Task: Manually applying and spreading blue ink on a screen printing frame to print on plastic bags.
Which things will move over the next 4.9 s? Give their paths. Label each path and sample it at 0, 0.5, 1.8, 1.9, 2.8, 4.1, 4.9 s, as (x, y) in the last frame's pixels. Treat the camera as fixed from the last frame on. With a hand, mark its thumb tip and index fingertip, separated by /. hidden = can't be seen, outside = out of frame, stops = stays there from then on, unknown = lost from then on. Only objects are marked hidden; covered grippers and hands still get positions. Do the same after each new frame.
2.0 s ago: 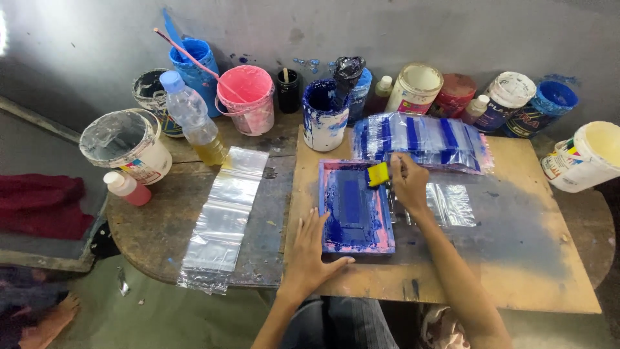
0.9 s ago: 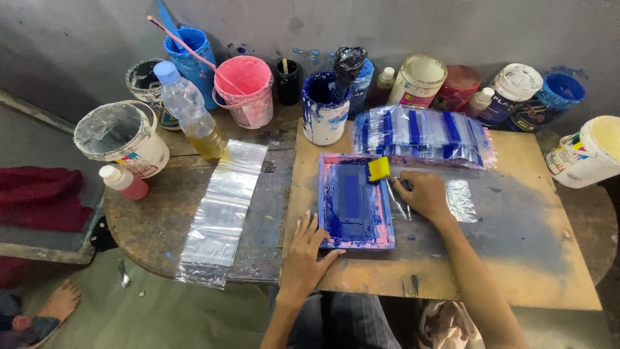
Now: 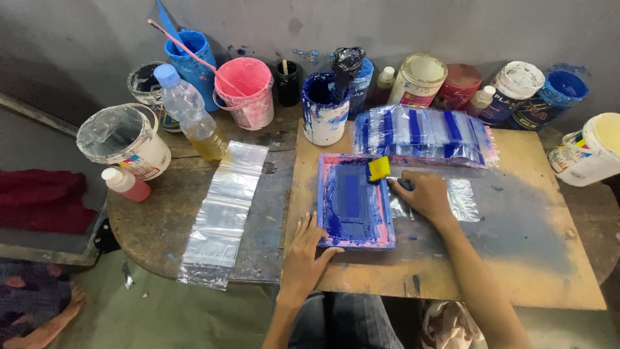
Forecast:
ink-stained screen printing frame: (355, 202) (355, 201) (354, 200) (353, 199) (270, 218) (330, 210) (384, 203)
yellow squeegee: (379, 169) (379, 169) (379, 169) (379, 169) (290, 170) (357, 167) (406, 173)
clear plastic bag strip with blue print: (412, 199) (412, 199) (412, 199) (412, 199) (405, 199) (392, 198) (392, 198)
left hand: (341, 249)/(327, 241) (340, 249)/(326, 241) (336, 247)/(325, 241) (336, 247)/(324, 240) (260, 285)/(242, 278) (312, 274)/(301, 255) (367, 255)/(354, 244)
right hand: (391, 182)/(404, 188) (390, 183)/(405, 189) (391, 182)/(405, 188) (391, 182)/(407, 190) (383, 183)/(401, 191) (398, 167)/(388, 153) (438, 152)/(409, 155)

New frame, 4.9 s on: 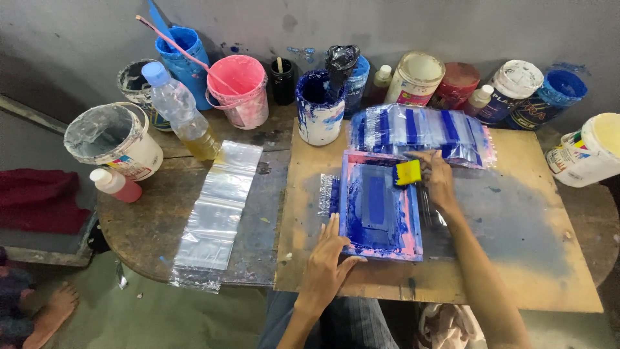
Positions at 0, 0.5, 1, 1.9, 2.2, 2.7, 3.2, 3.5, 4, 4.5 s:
right hand: (435, 153)/(406, 155) (430, 153)/(406, 157) (421, 156)/(402, 157) (427, 154)/(408, 158) (421, 156)/(405, 161) (417, 157)/(403, 157) stops

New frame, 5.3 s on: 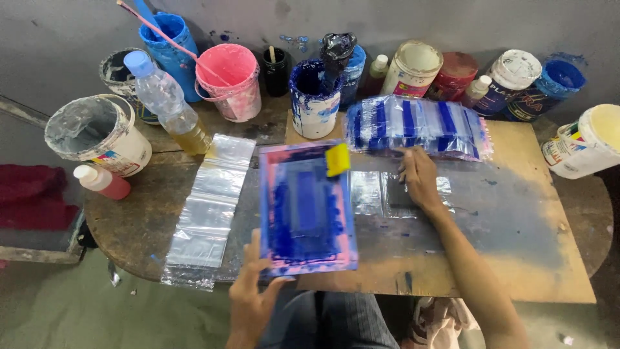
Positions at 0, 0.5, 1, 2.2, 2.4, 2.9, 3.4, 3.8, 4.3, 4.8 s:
ink-stained screen printing frame: (307, 207) (357, 205) (373, 197) (368, 198) (367, 198) stops
yellow squeegee: (337, 159) (388, 165) (396, 165) (396, 165) (396, 165) (391, 168) (390, 168) (392, 158) (368, 162) (365, 165)
left hand: (286, 279)/(275, 260) (334, 262)/(324, 250) (356, 251)/(343, 245) (354, 249)/(339, 246) (353, 249)/(339, 246) (353, 250)/(339, 246) (353, 249)/(338, 245) (352, 250)/(339, 229) (362, 259)/(331, 215) (385, 250)/(336, 193)
right hand: (407, 151)/(393, 151) (423, 149)/(401, 146) (425, 147)/(404, 144) (404, 153)/(393, 148) (403, 153)/(392, 149) (399, 156)/(396, 147) (393, 164)/(395, 151) (399, 153)/(401, 140) (374, 159)/(365, 150) (373, 163)/(363, 151)

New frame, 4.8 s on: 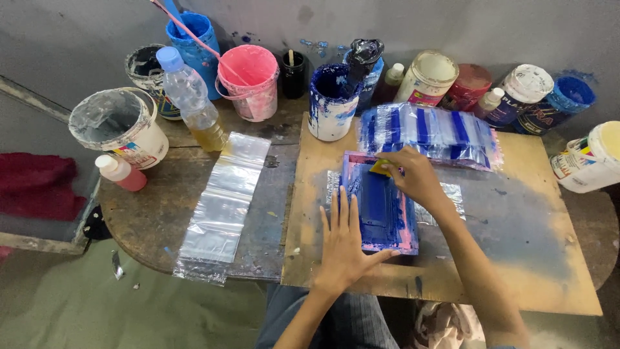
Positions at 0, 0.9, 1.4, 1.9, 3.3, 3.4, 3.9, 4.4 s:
yellow squeegee: (382, 168) (377, 170) (376, 172) (373, 173) (367, 169) (368, 170) (366, 173) (366, 180)
left hand: (399, 251)/(352, 193) (368, 208)/(359, 178) (357, 160)/(370, 150) (359, 160)/(371, 160) stops
right hand: (388, 167)/(378, 155) (378, 169)/(376, 163) (380, 172)/(376, 165) (380, 173)/(375, 167) (377, 171)/(373, 170) (379, 171)/(373, 171) (378, 173)/(371, 174) (380, 180)/(371, 180)

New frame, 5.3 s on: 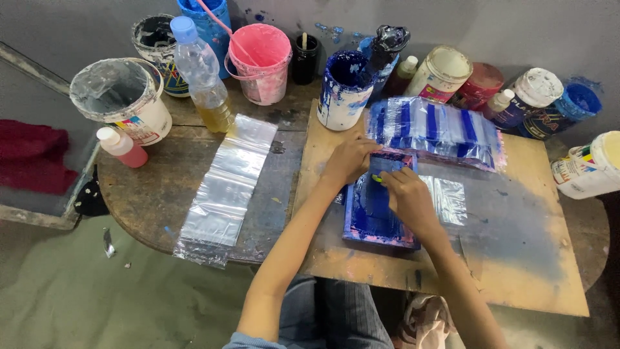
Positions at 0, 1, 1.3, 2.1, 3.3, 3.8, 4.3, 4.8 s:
yellow squeegee: (379, 179) (377, 186) (377, 189) (375, 202) (374, 219) (374, 219) (380, 213) (412, 174)
right hand: (387, 181)/(381, 179) (386, 189)/(379, 185) (385, 193)/(379, 189) (384, 208)/(376, 202) (385, 226)/(375, 220) (384, 227)/(374, 219) (389, 220)/(382, 215) (417, 169)/(420, 160)

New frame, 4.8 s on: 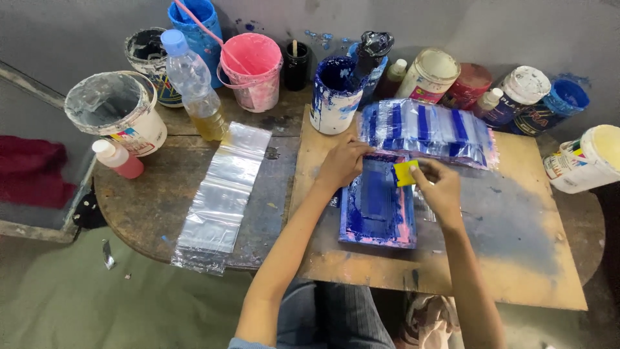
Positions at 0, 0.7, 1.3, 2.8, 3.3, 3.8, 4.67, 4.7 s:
left hand: (360, 153)/(373, 153) (361, 154)/(374, 152) (361, 155)/(371, 152) (324, 176)/(327, 165) stops
right hand: (410, 169)/(413, 160) (403, 162)/(412, 158) (450, 148)/(433, 154) (403, 194)/(401, 171) stops

